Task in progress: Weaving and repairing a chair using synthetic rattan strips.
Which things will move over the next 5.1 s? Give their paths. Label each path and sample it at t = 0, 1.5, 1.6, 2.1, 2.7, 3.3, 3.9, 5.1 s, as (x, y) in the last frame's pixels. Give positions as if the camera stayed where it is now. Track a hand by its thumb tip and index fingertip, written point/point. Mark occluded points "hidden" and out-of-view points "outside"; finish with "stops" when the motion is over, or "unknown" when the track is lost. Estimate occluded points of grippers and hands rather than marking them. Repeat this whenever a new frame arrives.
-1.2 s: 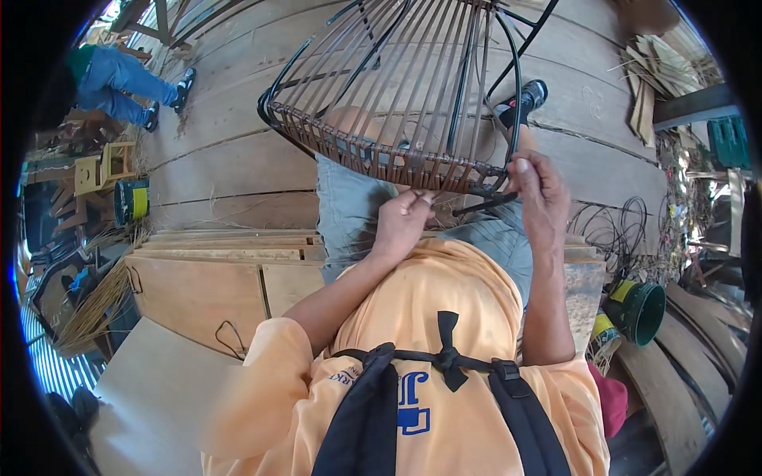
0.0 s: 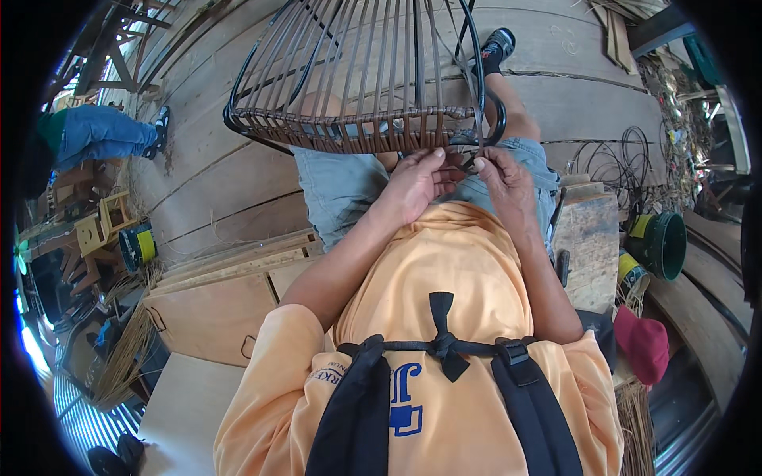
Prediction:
brown synthetic rattan strip: (476, 123) (450, 101) (452, 101) (455, 76) (471, 107) (455, 58) outside (427, 38)
left hand: (441, 152)/(451, 153) (451, 155)/(458, 165) (451, 156)/(459, 164) (441, 148)/(445, 98) (442, 144)/(453, 91) (459, 137)/(452, 103) (462, 3)/(461, 26) (437, 4)/(432, 21)
right hand: (480, 162)/(481, 154) (457, 150)/(448, 150) (455, 145)/(446, 147) (469, 122)/(456, 128) (484, 141)/(475, 147) (465, 52)/(454, 64) outside outside/(419, 2)

